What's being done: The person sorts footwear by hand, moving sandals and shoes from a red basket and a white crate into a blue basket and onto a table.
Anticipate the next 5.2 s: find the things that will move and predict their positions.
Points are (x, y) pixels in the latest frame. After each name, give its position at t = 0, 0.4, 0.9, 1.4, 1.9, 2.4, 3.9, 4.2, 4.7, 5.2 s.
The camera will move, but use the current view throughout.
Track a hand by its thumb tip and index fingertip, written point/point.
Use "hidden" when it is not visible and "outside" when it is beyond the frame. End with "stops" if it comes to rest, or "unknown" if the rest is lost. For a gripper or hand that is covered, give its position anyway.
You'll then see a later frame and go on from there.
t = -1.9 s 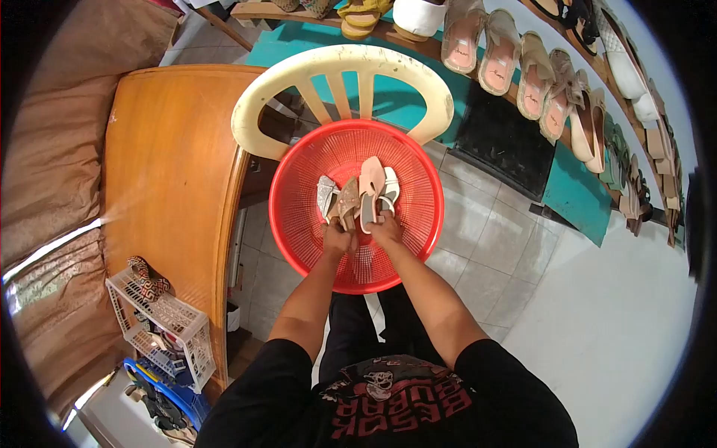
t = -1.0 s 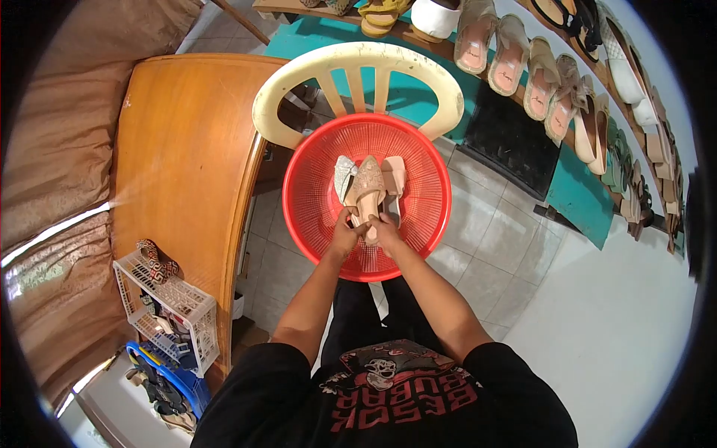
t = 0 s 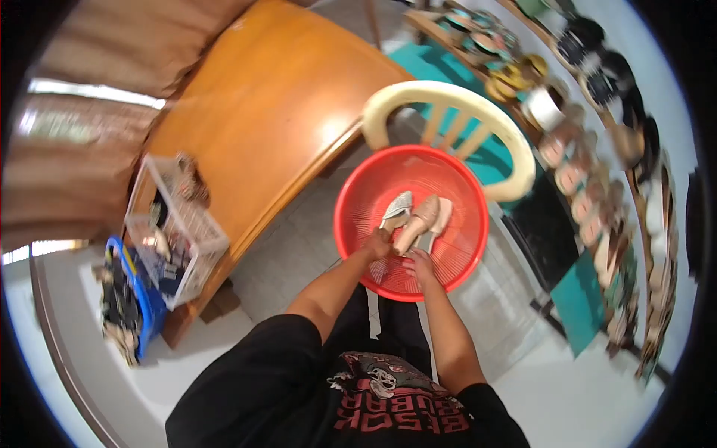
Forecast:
navy slide sandal: (171, 274) (171, 274) (171, 274) (171, 274) (171, 274) (171, 274) (174, 266) (177, 256) (195, 231) (195, 228)
maroon buckle sandal: hidden (189, 243) (189, 243) (189, 243) (189, 243) (189, 243) (177, 249) (171, 238) (193, 228) (184, 228)
left hand: (395, 255)/(390, 235) (362, 245)/(364, 226) (329, 302)/(330, 295) (315, 277)/(314, 267) (245, 283)/(251, 281) (235, 315)/(240, 309) (168, 286)/(161, 282) (170, 280)/(168, 278) (190, 263)/(190, 252) (196, 256)/(183, 251)
right hand: (409, 252)/(410, 246) (407, 277)/(406, 273) (418, 274)/(416, 269) (403, 276)/(407, 277) (367, 252)/(369, 251) (280, 226)/(282, 225) (183, 262)/(171, 246) (171, 255)/(162, 236) (197, 242)/(196, 233) (190, 249)/(188, 233)

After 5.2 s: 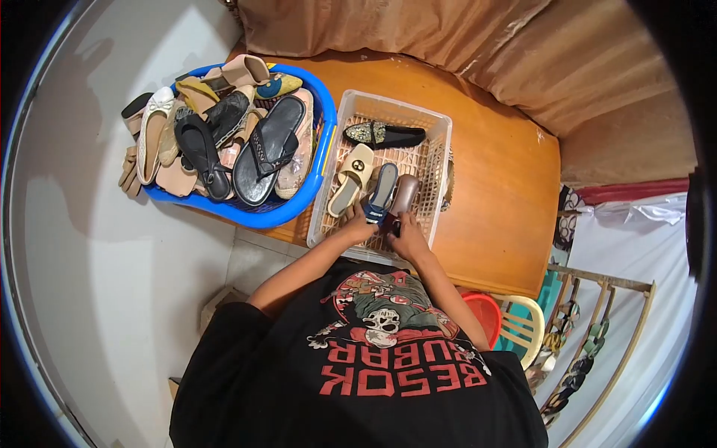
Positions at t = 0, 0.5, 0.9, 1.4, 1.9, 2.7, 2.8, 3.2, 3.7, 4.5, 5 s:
black thong sandal: (269, 149) (269, 149) (269, 149) (269, 149) (269, 149) (287, 139) (274, 143) (234, 137) (233, 161) (259, 164) (263, 164)
pink clear-strap sandal: (296, 151) (296, 151) (296, 151) (296, 151) (296, 151) (289, 140) (288, 139) (284, 133) (296, 143) (304, 134) (311, 135)
left hand: (373, 228)/(353, 196) (377, 244)/(368, 221) (356, 258)/(360, 248) (290, 242)/(297, 236) (206, 212)/(202, 201) (255, 183)/(228, 149) (262, 179)/(247, 148) (218, 179)/(210, 154) (214, 196)/(204, 175) (255, 205)/(238, 175) (248, 209)/(242, 181)
right hand: (392, 231)/(401, 216) (387, 247)/(385, 226) (387, 245)/(385, 223) (355, 240)/(350, 225) (248, 212)/(237, 178) (259, 198)/(280, 161) (259, 204)/(270, 164) (272, 174)/(271, 140) (288, 152)/(300, 119) (296, 170)/(293, 138) (300, 155)/(304, 142)

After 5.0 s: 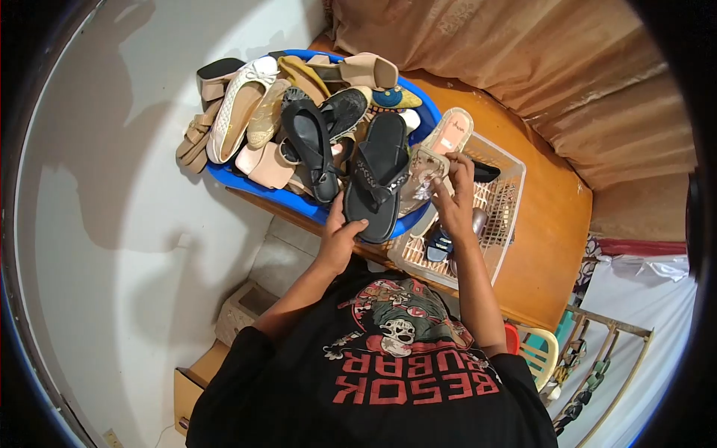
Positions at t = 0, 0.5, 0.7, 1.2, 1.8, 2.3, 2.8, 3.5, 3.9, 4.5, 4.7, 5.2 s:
black thong sandal: (378, 176) (428, 194) (463, 214) (473, 196) (472, 206) stops
pink clear-strap sandal: (435, 160) (479, 220) (479, 242) (496, 215) (500, 220) (487, 223) stops
yellow and blue slingback flat: hidden (361, 166) (361, 166) (361, 166) (361, 166) (361, 166) (361, 166) (371, 166) (374, 174) (374, 165) (383, 158) (364, 191)
black slingback flat: (310, 149) (310, 149) (310, 149) (310, 149) (310, 149) (310, 149) (310, 149) (336, 153) (317, 154) (306, 143) (305, 150) (305, 150)
left hand: (365, 222)/(352, 188) (411, 240)/(396, 198) (445, 247)/(440, 208) (461, 223)/(454, 194) (457, 238)/(441, 216) (431, 260)/(434, 247) (340, 226)/(337, 206) (343, 209)/(325, 169) (314, 203)/(308, 171) (335, 218)/(322, 187) (358, 219)/(345, 181) (342, 217)/(340, 184)
right hand: (434, 180)/(440, 169) (492, 215)/(500, 211) (491, 230)/(495, 230) (467, 237)/(479, 215) (471, 252)/(476, 230) (467, 266)/(467, 258) (406, 231)/(406, 217) (364, 200)/(381, 170) (383, 215)/(392, 188) (371, 199)/(384, 173) (374, 209)/(394, 177) (408, 113)/(419, 109)

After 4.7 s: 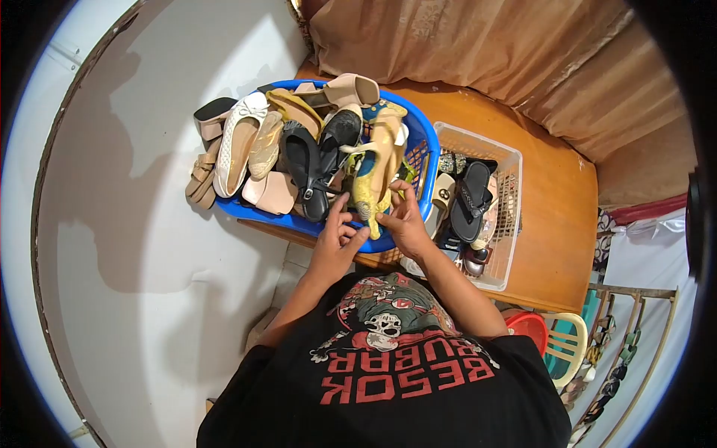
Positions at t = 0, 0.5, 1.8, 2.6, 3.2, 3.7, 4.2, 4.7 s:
yellow and blue slingback flat: (376, 170) (364, 204) (370, 192) (474, 173) (485, 188) (481, 181) stops
yellow and blue slingback flat: (384, 110) (384, 110) (412, 98) (508, 191) (500, 195) stops
white slide sandal: (392, 152) (392, 152) (392, 152) (392, 152) (392, 152) (392, 152) (382, 166) (381, 161)
left hand: (362, 231)/(344, 198) (347, 231)/(340, 200) (354, 216)/(351, 194) (464, 197)/(456, 172) (474, 206)/(463, 182) (443, 243)/(446, 216) (373, 216)/(362, 193) (380, 191)/(367, 177)
right hand: (375, 219)/(389, 186) (395, 124)/(406, 118) (453, 110)/(462, 104) (510, 225)/(520, 217) (480, 247)/(497, 219) (473, 222)/(471, 209) (380, 173)/(397, 150) (383, 166)/(392, 159)

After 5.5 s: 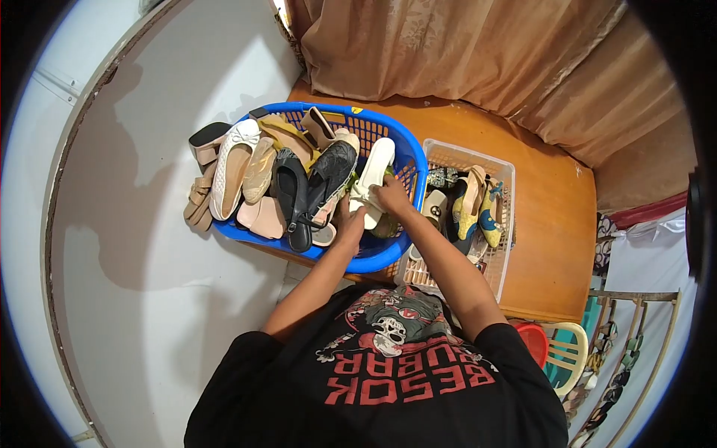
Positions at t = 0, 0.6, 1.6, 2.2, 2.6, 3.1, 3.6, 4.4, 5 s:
white slide sandal: (371, 183) (371, 194) (373, 228) (375, 243) (353, 239) (350, 196) (350, 203) (331, 174) (338, 183)
black espadrille with cream toe: (332, 174) (332, 174) (407, 136) (363, 186) (369, 169) stops
green polka-dot wedge sandal: (387, 222) (387, 222) (387, 222) (387, 222) (387, 222) (387, 222) (387, 180) stops
left hand: (366, 207)/(349, 192) (369, 228)/(351, 210) (363, 244)/(356, 226) (359, 256)/(377, 255) (322, 256)/(343, 237) (347, 216)/(341, 205) (342, 225)/(333, 192) (313, 187)/(307, 165) (375, 229)/(357, 178)
right hand: (373, 186)/(379, 182) (378, 190)/(389, 175) (434, 99)/(434, 97) (377, 160)/(376, 156) (381, 192)/(383, 182) (373, 223)/(374, 207) (370, 222)/(371, 210) (388, 177)/(402, 169) (382, 181)/(393, 171)

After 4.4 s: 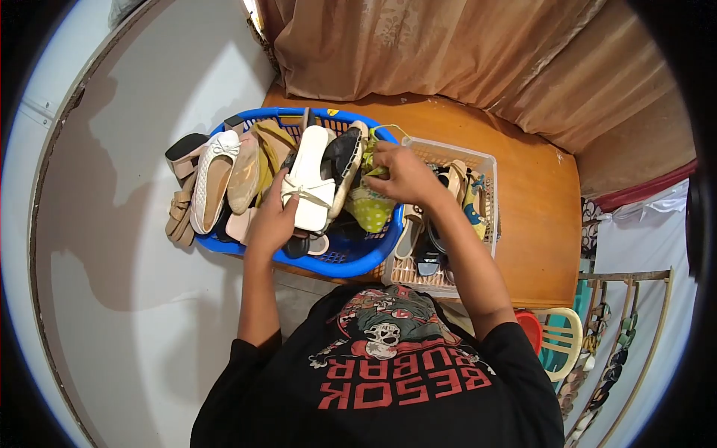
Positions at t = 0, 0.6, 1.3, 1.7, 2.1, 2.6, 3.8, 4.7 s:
white slide sandal: (310, 179) (318, 187) (318, 187) (318, 187) (318, 187) (318, 187) (318, 187) (333, 186)
black espadrille with cream toe: (345, 160) (345, 160) (345, 160) (345, 160) (345, 160) (345, 160) (345, 160) (374, 158)
green polka-dot wedge sandal: (373, 188) (369, 186) (403, 161) (482, 149) (459, 160) (449, 158) (440, 160) (440, 160)
green polka-dot wedge sandal: hidden hidden (357, 185) (422, 188) (457, 196) (441, 206) (419, 213) (419, 213)
left hand: (293, 195)/(285, 173) (359, 233)/(337, 183) (373, 206)/(352, 183) (435, 219)/(403, 180) (460, 211)/(447, 178) (452, 234)/(426, 198) (423, 262)/(417, 248) (346, 229)/(329, 197)
right hand: (369, 180)/(382, 171) (363, 185)/(374, 173) (406, 179)/(424, 154) (497, 159)/(500, 155) (465, 176)/(475, 156) (463, 176)/(478, 153) (429, 214)/(429, 207) (365, 197)/(371, 171)

